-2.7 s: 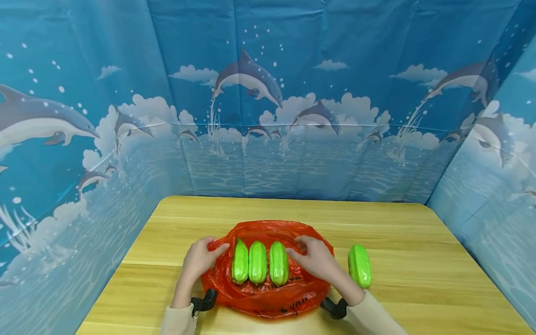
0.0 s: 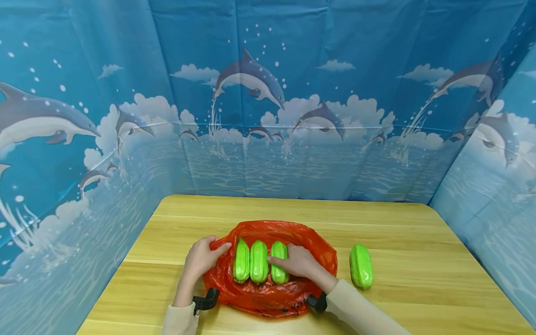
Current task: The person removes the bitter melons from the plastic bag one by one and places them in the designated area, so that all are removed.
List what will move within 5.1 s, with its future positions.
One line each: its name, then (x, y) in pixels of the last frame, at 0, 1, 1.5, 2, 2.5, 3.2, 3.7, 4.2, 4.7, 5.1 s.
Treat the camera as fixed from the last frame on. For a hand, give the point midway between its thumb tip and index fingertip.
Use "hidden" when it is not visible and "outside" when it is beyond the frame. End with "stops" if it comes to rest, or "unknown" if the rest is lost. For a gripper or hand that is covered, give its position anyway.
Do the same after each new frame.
green bitter melon: (280, 262) (281, 262) (281, 261) (280, 260) (283, 259) (285, 256) (286, 253) (289, 251) (291, 249) (294, 247)
right hand: (287, 252) (289, 251) (288, 250) (287, 248) (290, 246) (291, 245) (291, 242) (294, 239) (297, 237) (299, 235)

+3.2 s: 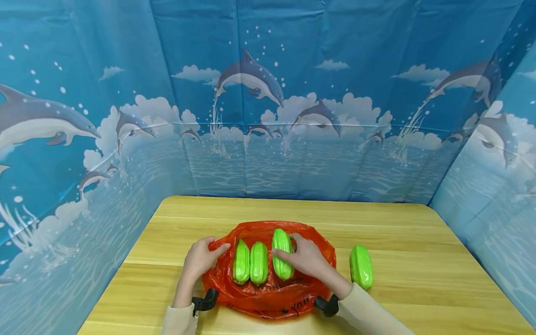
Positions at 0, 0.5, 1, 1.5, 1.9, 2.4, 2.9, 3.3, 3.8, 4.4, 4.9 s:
green bitter melon: (283, 254) (284, 251) (287, 249) (289, 247) (292, 245) (298, 242) (303, 239) (308, 236) (316, 233) (323, 231) (329, 230)
right hand: (289, 243) (290, 241) (292, 237) (295, 235) (297, 234) (304, 230) (309, 226) (314, 224) (322, 221) (330, 219) (337, 218)

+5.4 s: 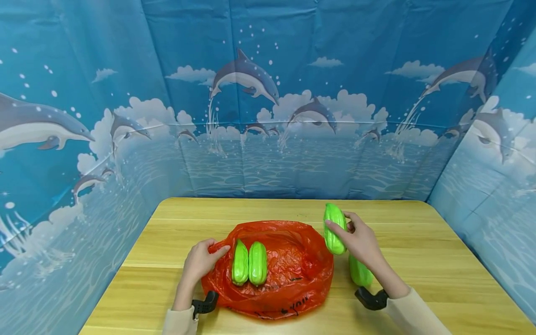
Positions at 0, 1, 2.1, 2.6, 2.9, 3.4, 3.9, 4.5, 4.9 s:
green bitter melon: (335, 229) (352, 232) (367, 240) (373, 245) (376, 247) (378, 249) (379, 251) (380, 253) (380, 256)
right hand: (343, 216) (360, 221) (377, 229) (384, 235) (387, 237) (390, 238) (390, 240) (391, 241) (391, 244)

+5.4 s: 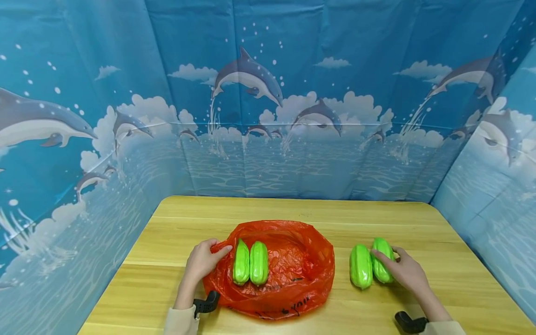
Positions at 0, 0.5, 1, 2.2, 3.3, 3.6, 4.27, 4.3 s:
right hand: (393, 249) (392, 250) (392, 250) (393, 253) (400, 247) (401, 243) (398, 234) (398, 234)

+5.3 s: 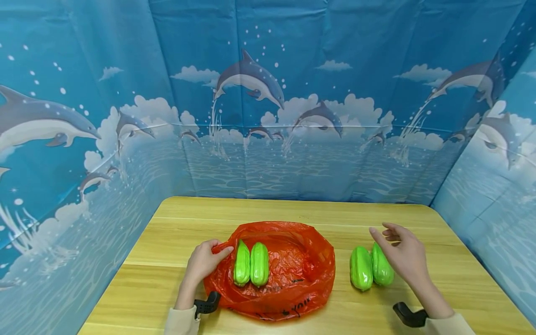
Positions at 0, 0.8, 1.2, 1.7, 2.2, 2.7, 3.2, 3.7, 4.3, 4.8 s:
right hand: (386, 227) (369, 225) (359, 225) (350, 225) (337, 226) (321, 229) (311, 233) (302, 238) (296, 241) (287, 244)

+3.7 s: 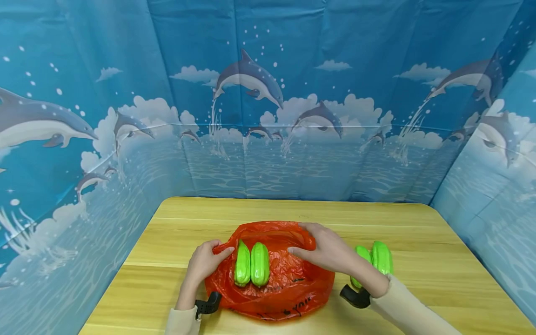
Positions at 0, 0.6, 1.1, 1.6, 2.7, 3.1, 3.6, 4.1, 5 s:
right hand: (301, 236) (295, 239) (286, 242) (277, 245) (269, 245) (267, 246) (266, 250) stops

